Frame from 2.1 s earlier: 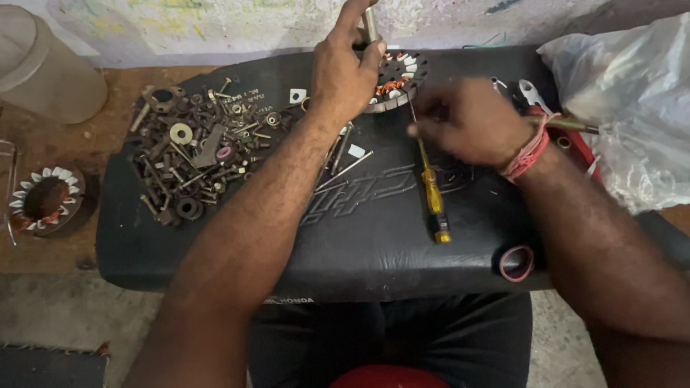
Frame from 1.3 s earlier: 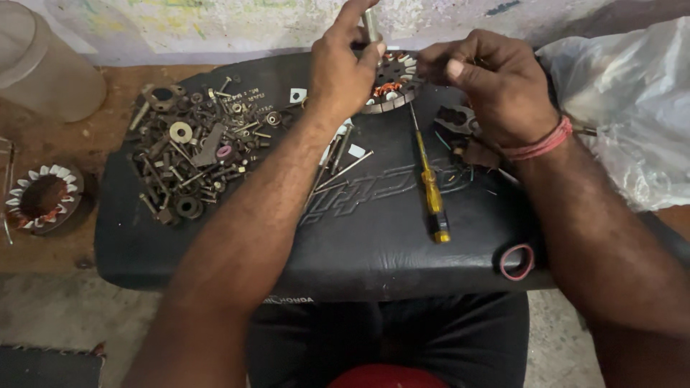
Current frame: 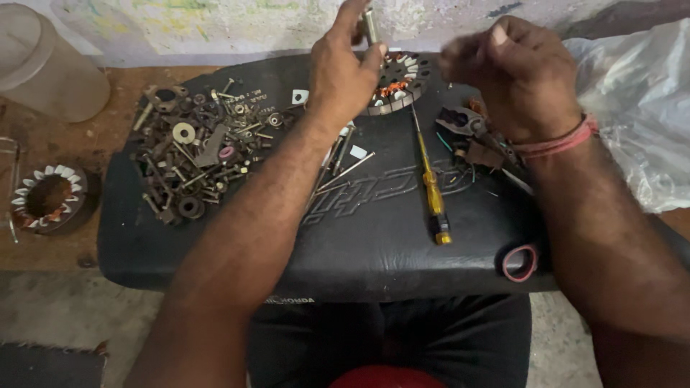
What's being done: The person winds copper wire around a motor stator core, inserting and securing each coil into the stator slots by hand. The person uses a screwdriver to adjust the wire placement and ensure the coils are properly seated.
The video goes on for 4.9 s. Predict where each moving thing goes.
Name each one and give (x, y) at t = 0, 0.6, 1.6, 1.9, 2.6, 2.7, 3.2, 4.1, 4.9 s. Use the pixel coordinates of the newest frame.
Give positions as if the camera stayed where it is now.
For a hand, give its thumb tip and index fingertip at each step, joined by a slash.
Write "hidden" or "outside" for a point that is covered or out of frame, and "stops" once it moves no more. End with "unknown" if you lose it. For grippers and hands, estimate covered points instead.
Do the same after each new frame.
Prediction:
copper wire bundle: hidden (453, 88) (446, 67) (455, 99) (448, 64) (437, 66) (445, 62) (456, 64) hidden
motor stator with metal shaft: (390, 81) (372, 73) stops
left hand: (381, 40)/outside (452, 119)/(469, 42) (453, 108)/(447, 24) (453, 99)/(467, 51) (432, 70)/(430, 62) (437, 67)/(433, 58) (435, 62)/(427, 62) (444, 91)/(448, 48) (426, 71)/(430, 64)
right hand: (493, 29)/(476, 48) (475, 70)/(441, 72) (468, 68)/(442, 60) (481, 91)/(433, 91) (482, 65)/(484, 16) (456, 114)/(447, 51) (468, 79)/(481, 40) (476, 60)/(468, 48) (427, 120)/(429, 56)

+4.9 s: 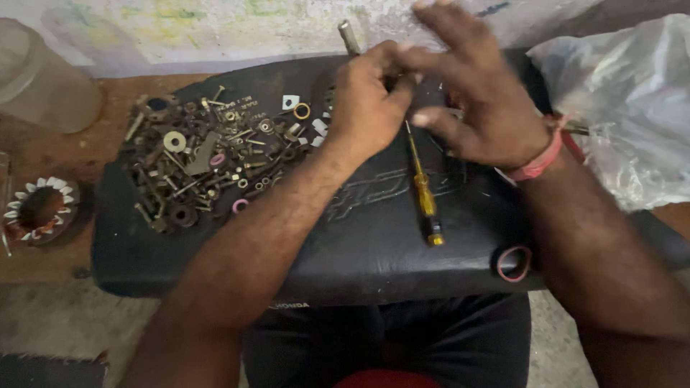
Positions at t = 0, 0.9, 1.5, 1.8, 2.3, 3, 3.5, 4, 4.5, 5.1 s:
copper wire bundle: hidden (442, 66) (429, 73) (434, 73) (438, 88) (442, 81) (444, 92) (434, 82) (449, 71) (415, 79)
left hand: (416, 71)/(420, 63) (443, 99)/(439, 48) (434, 74)/(423, 67) (422, 79)/(421, 75) (428, 96)/(430, 84) (440, 92)/(430, 84) (417, 79)/(406, 81) (411, 69)/(399, 72) (408, 77)/(418, 64) (443, 91)/(426, 46)
right hand: (418, 121)/(417, 57) (448, 61)/(443, 81) (446, 85)/(448, 72) (443, 91)/(449, 77) (440, 64)/(443, 68) (440, 86)/(434, 71) (445, 135)/(433, 87) (424, 144)/(411, 129) (451, 72)/(457, 61) (436, 87)/(442, 58)

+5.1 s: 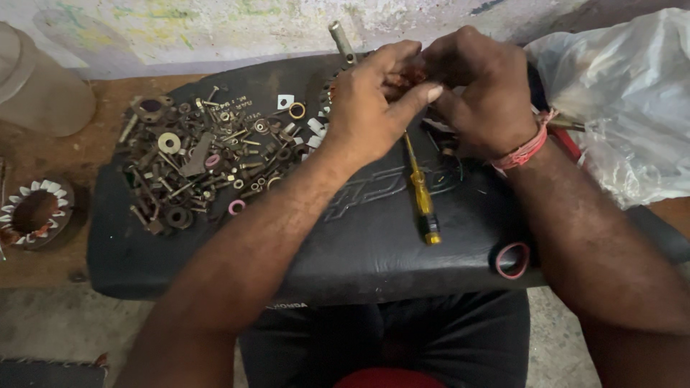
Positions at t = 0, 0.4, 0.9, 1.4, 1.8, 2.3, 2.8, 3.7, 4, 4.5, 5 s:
copper wire bundle: (405, 79) (447, 96) (439, 97) (433, 98) (430, 81) (414, 75) (417, 78) (424, 83) hidden hidden hidden
left hand: (434, 90)/(416, 46) (400, 66)/(404, 59) (406, 72)/(412, 57) (426, 110)/(438, 70) (424, 85)/(427, 67) (411, 76)/(401, 59) (423, 80)/(421, 71) (410, 81)/(410, 77) (426, 98)/(418, 70) (431, 97)/(395, 8) (339, 37)/outside
right hand: (426, 86)/(432, 57) (408, 128)/(424, 46) (426, 76)/(435, 77) (444, 56)/(456, 56) (437, 66)/(435, 65) (404, 108)/(413, 43) (428, 76)/(427, 57) (414, 96)/(423, 70) (427, 78)/(431, 60) (424, 87)/(421, 44) (436, 79)/(437, 84)

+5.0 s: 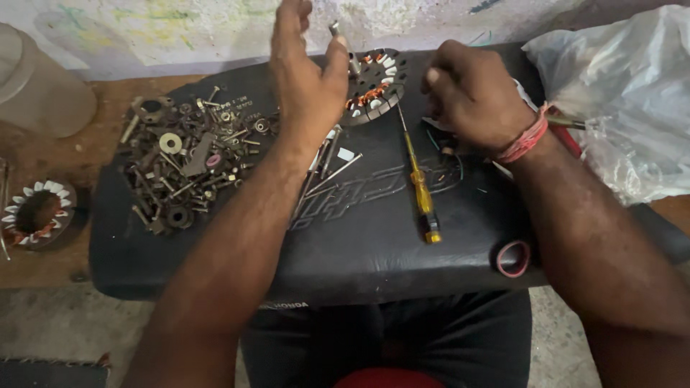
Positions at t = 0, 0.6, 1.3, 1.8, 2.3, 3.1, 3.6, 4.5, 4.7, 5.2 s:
copper wire bundle: hidden hidden hidden hidden (425, 139) (439, 89) stops
left hand: (336, 36)/outside (352, 47)/(340, 7) (357, 44)/(345, 5) stops
right hand: (432, 77)/(434, 82) (428, 74)/(429, 77) (434, 113)/(419, 111) (418, 70)/(424, 101) (449, 55)/(454, 54) (445, 59)/(426, 61) (428, 55)/(435, 70) (455, 51)/(444, 57) (428, 66)/(438, 69) (411, 142)/(416, 137)

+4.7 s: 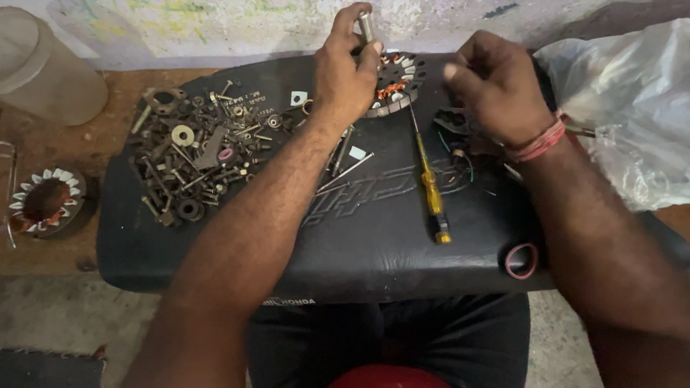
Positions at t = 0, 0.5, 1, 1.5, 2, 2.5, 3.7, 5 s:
right hand: (446, 67)/(456, 71) (424, 142)/(429, 138) (519, 38)/(495, 59) (424, 112)/(435, 119) (445, 68)/(445, 72) (426, 94)/(435, 94) (453, 51)/(453, 65) (416, 124)/(423, 115)

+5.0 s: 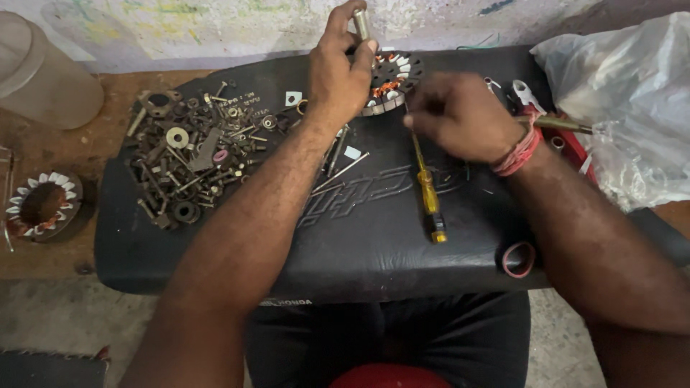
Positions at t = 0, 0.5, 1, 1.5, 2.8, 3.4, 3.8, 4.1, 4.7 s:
right hand: (412, 124)/(419, 114) (431, 61)/(438, 79) (419, 111)/(423, 110) (433, 82)/(446, 79) (424, 90)/(429, 93) (415, 116)/(424, 103) (437, 84)/(438, 98) (453, 51)/(449, 64) (440, 71)/(437, 72)

